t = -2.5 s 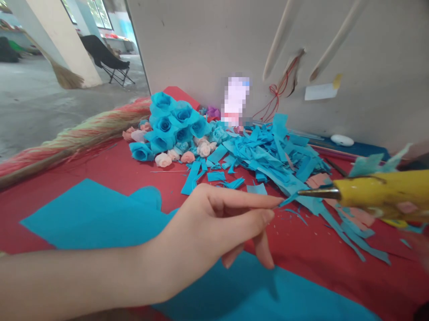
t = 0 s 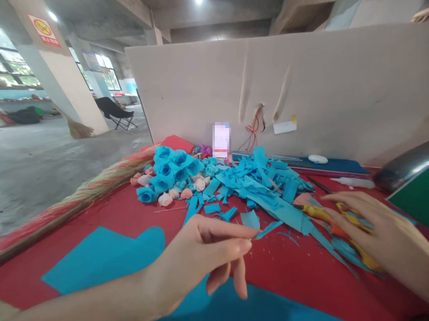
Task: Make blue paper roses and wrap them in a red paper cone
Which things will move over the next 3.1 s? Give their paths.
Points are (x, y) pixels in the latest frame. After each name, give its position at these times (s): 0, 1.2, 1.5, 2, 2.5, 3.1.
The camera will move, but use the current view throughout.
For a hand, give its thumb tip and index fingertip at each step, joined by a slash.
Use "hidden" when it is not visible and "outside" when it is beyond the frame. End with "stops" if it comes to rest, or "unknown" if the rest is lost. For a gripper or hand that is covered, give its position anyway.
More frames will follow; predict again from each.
yellow hot glue gun: (343, 230) (306, 227) stops
wire stem with blue paper tip: (264, 233) (280, 269) (282, 272) (284, 282) stops
left hand: (246, 243)/(266, 240) (262, 278)/(280, 277) (263, 283)/(281, 280) (267, 288)/(288, 277) (268, 293)/(290, 289) (269, 292)/(287, 286)
right hand: (328, 212)/(320, 209) (294, 250)/(284, 254) unknown

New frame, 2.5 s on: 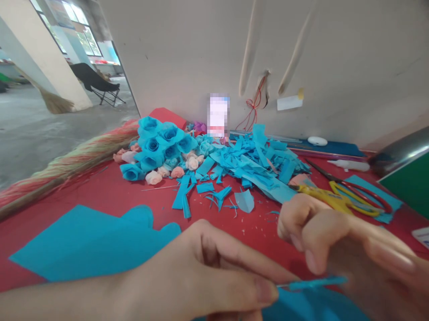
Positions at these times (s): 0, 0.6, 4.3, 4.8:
wire stem with blue paper tip: (307, 285) (303, 281) (256, 251) (258, 253)
left hand: (277, 294)/(318, 295) (279, 294)/(312, 291) (252, 255)/(256, 261) (255, 255)/(256, 265)

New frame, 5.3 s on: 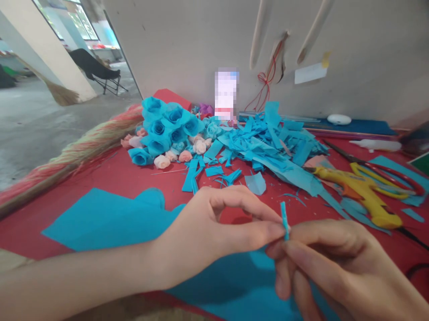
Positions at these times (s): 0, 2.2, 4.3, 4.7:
wire stem with blue paper tip: (286, 229) (282, 238) (279, 225) (280, 227)
left hand: (279, 229)/(285, 238) (273, 230)/(277, 250) (278, 232)/(276, 240) (279, 233)/(278, 242)
right hand: (276, 247)/(272, 285) (268, 262)/(290, 314) (267, 252)/(280, 298) (266, 249)/(278, 297)

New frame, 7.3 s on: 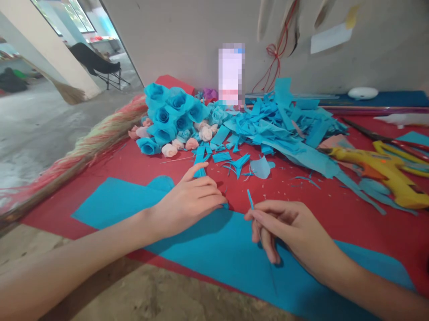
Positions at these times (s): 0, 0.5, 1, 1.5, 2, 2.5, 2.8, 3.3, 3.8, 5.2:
wire stem with blue paper tip: (253, 208) (254, 206) (253, 202) (287, 199) (313, 201) (308, 202) (307, 200) (306, 201) (302, 199) (310, 206)
blue paper petal: (225, 206) (225, 204) (223, 199) (242, 186) (287, 181) (293, 190) (293, 189) (294, 189) (286, 190) (290, 203)
left hand: (221, 203)/(224, 204) (219, 203)/(221, 204) (216, 191)/(216, 192) (239, 184)/(241, 184) (276, 182)/(293, 184) (278, 191)/(299, 185) (284, 190)/(306, 187) (289, 191)/(309, 186) (305, 200)/(300, 187) (299, 194)/(309, 169)
right hand: (250, 211)/(246, 227) (251, 206)/(248, 221) (250, 208)/(250, 223) (261, 217)/(252, 235) (287, 221)/(257, 255) (280, 210)/(255, 242) (290, 213)/(267, 244) (271, 222)/(251, 249) (269, 229)/(253, 256) (297, 222)/(291, 265)

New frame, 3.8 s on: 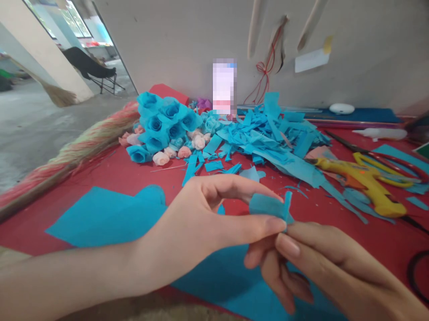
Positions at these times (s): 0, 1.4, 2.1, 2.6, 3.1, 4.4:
wire stem with blue paper tip: (286, 217) (292, 226) (301, 226) (293, 221) (293, 221) (289, 226)
blue paper petal: (269, 209) (272, 224) (300, 249) (315, 251) (315, 245) (276, 212)
left hand: (285, 221)/(281, 207) (280, 215)/(288, 190) unknown
right hand: (254, 249)/(239, 277) (279, 244)/(274, 290) (280, 260)/(264, 300) (304, 259)/(276, 297) unknown

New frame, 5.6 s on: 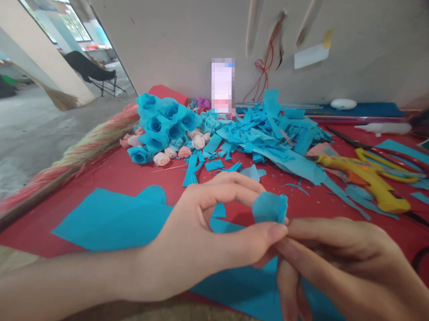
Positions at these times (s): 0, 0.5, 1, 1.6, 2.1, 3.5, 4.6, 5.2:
wire stem with blue paper tip: (283, 225) (278, 227) (279, 228) (275, 232) (275, 228) (274, 225) (277, 223) (291, 250)
blue paper petal: (270, 209) (270, 211) (273, 212) (268, 210) (264, 207) (265, 203) (271, 206) (274, 242)
left hand: (282, 231)/(279, 234) (285, 228)/(281, 241) (281, 226)/(293, 246) (279, 223)/(288, 240) (283, 221)/(282, 233) (278, 216)/(266, 224) (258, 210)/(285, 218) (275, 221)/(280, 243)
right hand: (268, 251)/(253, 248) (265, 254)/(256, 251) (272, 246)/(254, 259) (272, 240)/(260, 274) (279, 232)/(270, 273) (274, 225)/(273, 260) (276, 226)/(279, 270) (297, 258)/(298, 288)

